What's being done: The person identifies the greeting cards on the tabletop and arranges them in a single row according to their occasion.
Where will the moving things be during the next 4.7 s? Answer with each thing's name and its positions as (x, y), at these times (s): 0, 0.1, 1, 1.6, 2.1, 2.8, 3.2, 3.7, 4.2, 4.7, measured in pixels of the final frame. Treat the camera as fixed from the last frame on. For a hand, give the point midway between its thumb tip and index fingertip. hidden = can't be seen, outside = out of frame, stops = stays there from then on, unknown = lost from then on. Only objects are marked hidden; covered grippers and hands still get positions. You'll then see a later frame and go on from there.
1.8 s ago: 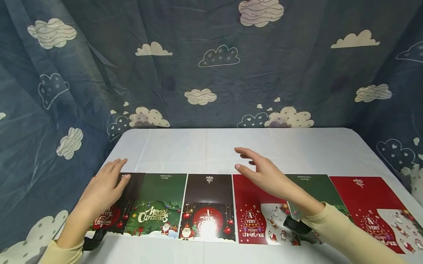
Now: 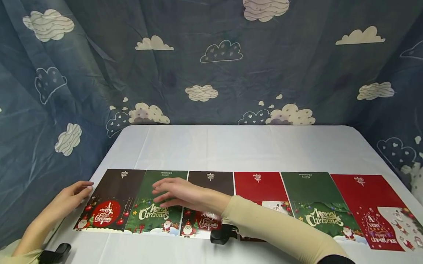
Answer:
dark brown Christmas card: (111, 198) (111, 198) (111, 198) (111, 198) (111, 198) (113, 197) (113, 197) (111, 198) (111, 196) (116, 191)
right hand: (161, 187) (158, 186) (145, 191) (144, 191) (143, 189) (144, 190) (143, 191) (145, 190) (144, 187) (141, 189)

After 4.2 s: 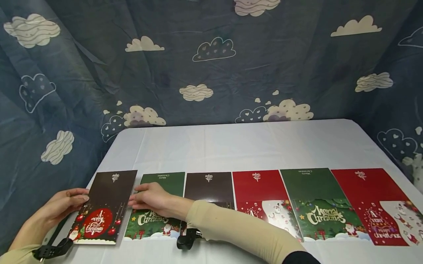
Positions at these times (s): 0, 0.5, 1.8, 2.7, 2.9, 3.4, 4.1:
dark brown Christmas card: (104, 205) (109, 199) (125, 175) (132, 160) (133, 157) (135, 153) (136, 150)
left hand: (101, 196) (105, 192) (113, 170) (120, 157) (122, 156) (126, 150) (126, 147)
right hand: (140, 192) (137, 194) (155, 167) (160, 153) (161, 150) (162, 148) (161, 147)

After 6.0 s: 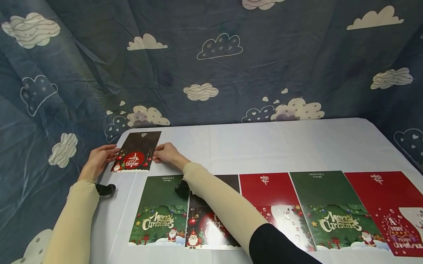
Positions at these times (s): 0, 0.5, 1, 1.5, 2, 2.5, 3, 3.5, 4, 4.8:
left hand: (123, 147) (123, 148) (122, 149) (123, 151) (136, 168) (142, 190) (143, 193) (143, 196) (147, 198) (146, 199)
right hand: (161, 152) (161, 152) (161, 152) (158, 154) (171, 170) (197, 186) (197, 195) (196, 197) stops

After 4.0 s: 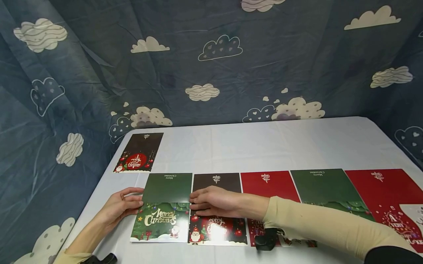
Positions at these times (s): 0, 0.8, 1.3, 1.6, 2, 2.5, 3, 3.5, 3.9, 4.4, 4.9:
green Christmas card: (164, 204) (163, 205) (164, 200) (165, 196) (168, 183) (172, 170) (173, 157) (174, 146) (176, 145) (176, 148) (176, 150)
left hand: (151, 195) (150, 196) (151, 194) (151, 191) (154, 179) (157, 168) (160, 156) (161, 144) (165, 143) (166, 147) (165, 147)
right hand: (198, 196) (197, 197) (194, 198) (195, 191) (199, 178) (201, 165) (201, 153) (199, 142) (202, 140) (202, 143) (201, 144)

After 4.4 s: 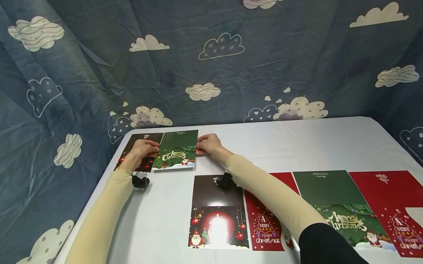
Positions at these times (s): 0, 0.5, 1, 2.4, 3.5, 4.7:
left hand: (166, 147) (165, 147) (166, 147) (174, 163) (191, 202) (195, 197)
right hand: (202, 143) (201, 144) (201, 145) (209, 156) (252, 195) (249, 202)

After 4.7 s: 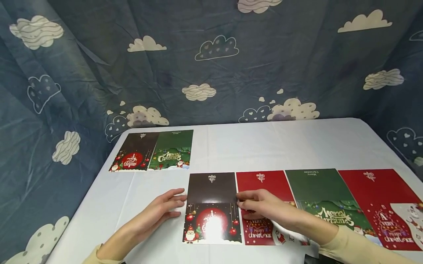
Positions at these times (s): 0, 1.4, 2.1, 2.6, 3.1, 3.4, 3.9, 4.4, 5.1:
dark brown Christmas card: (212, 205) (211, 201) (217, 170) (214, 154) (211, 145) (211, 141) (211, 144) stops
left hand: (190, 194) (194, 196) (200, 170) (200, 154) (197, 144) stops
right hand: (242, 198) (242, 193) (246, 165) (241, 148) (236, 139) (235, 137) (235, 140) stops

